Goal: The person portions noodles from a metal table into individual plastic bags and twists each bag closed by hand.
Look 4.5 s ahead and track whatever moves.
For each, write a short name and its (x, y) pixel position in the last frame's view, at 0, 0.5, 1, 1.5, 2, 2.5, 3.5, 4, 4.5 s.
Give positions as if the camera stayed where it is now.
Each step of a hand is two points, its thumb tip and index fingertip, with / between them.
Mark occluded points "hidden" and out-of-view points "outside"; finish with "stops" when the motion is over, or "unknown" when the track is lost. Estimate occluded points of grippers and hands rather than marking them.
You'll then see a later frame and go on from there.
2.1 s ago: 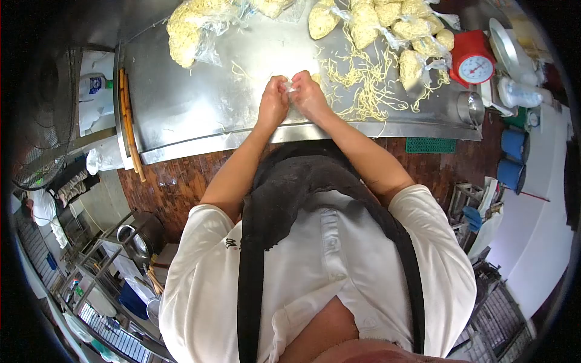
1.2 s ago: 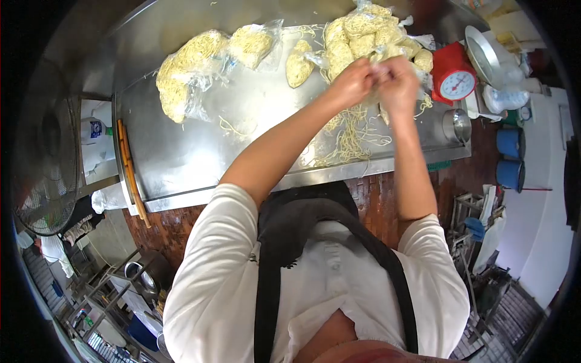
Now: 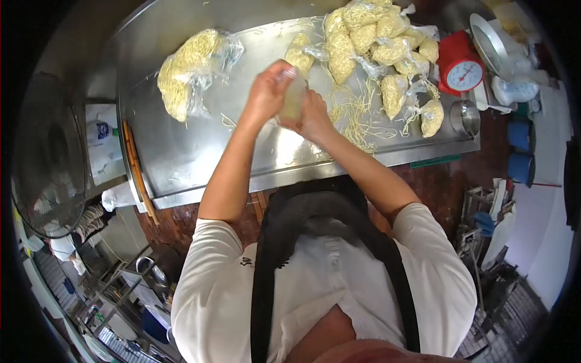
clear bag of noodles: (291, 100) (288, 131) (284, 137) (292, 150) (289, 126) (283, 151) (286, 141) (337, 121) (361, 97)
left hand: (290, 76)/(289, 66) (276, 132)/(278, 129) (260, 135)/(253, 123) (273, 143)/(266, 119) (277, 140)/(286, 142) (267, 150)/(277, 142) (273, 142)/(271, 130) (308, 122)/(305, 104) (176, 98)/(176, 95)
right hand: (289, 113)/(301, 86) (277, 151)/(281, 122) (277, 127)/(276, 121) (277, 128)/(272, 125) (290, 165)/(288, 161) (280, 133)/(277, 127) (279, 152)/(273, 143) (335, 100)/(331, 98) (319, 118)/(317, 110)

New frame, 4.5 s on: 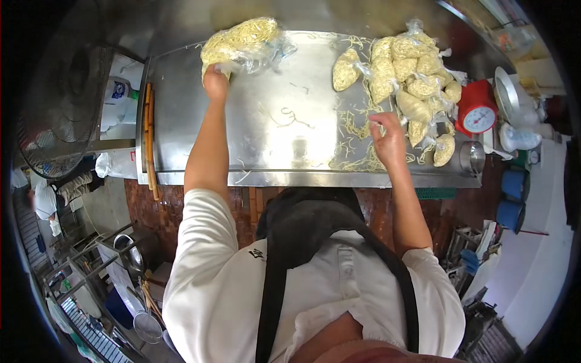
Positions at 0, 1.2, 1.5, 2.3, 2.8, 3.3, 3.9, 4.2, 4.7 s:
clear bag of noodles: (216, 71) (314, 136) (321, 151) (319, 117) (318, 150) (313, 152) (323, 147) (400, 87) (410, 85)
clear bag of noodles: hidden (252, 34) (252, 34) (252, 34) (252, 34) (252, 34) (252, 34) (252, 34) (273, 57)
left hand: (223, 71)/(222, 68) (307, 115)/(312, 116) (310, 136)/(302, 117) (334, 125)/(343, 132) (316, 143)/(322, 138) (308, 140)/(311, 127) (329, 144)/(336, 131) (288, 67)/(283, 46) (266, 26)/(269, 32)
right hand: (373, 125)/(373, 118) (305, 153)/(312, 127) (319, 131)/(318, 124) (335, 149)/(333, 145) (323, 130)/(324, 123) (316, 142)/(320, 132) (340, 133)/(345, 132) (413, 105)/(417, 105) (367, 128)/(376, 111)

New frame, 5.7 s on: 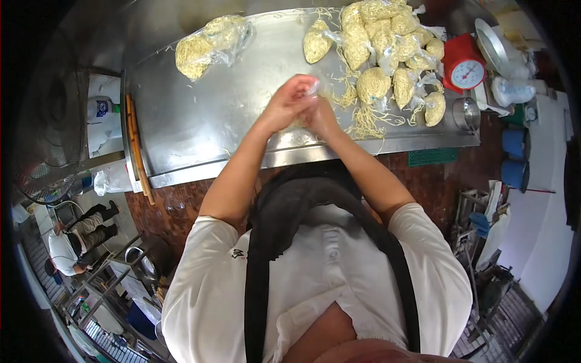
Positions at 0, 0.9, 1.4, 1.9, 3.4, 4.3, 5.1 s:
clear bag of noodles: (301, 116) (318, 113) (318, 66) (288, 90) (305, 111) (408, 72) (408, 72)
clear bag of noodles: (193, 56) (193, 56) (193, 56) (193, 56) (193, 56) (218, 50) (288, 101)
left hand: (313, 100)/(311, 83) (297, 95)/(298, 91) (254, 64)/(266, 65) (293, 109)/(296, 118) (310, 103)/(314, 95) (186, 42)/(195, 45) (294, 78)/(301, 78)
right hand: (296, 113)/(299, 101) (296, 117)/(305, 107) (287, 95)/(294, 83) (308, 117)/(305, 115) (315, 97)/(314, 92) (302, 93)/(313, 59) (289, 117)/(295, 90)

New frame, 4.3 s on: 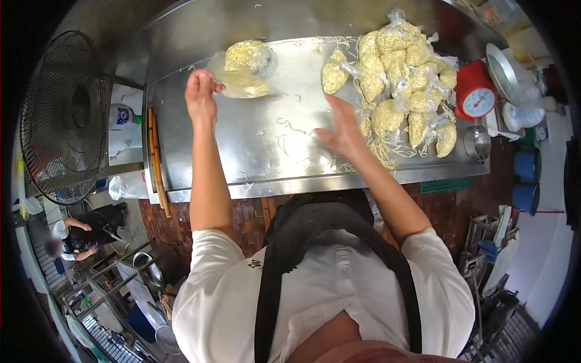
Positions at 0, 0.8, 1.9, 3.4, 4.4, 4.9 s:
clear bag of noodles: (241, 83) (305, 134) (324, 152) (311, 133) (312, 148) (319, 151)
left hand: (211, 74)/(219, 77) (311, 113)/(319, 113) (312, 137)/(317, 134) (312, 149)/(315, 155) (301, 143)/(299, 132) (315, 142)/(320, 137)
right hand: (319, 130)/(330, 98) (306, 150)/(313, 124) (307, 174)/(317, 141) (328, 161)/(325, 157) (312, 143)/(309, 134) (323, 142)/(323, 139)

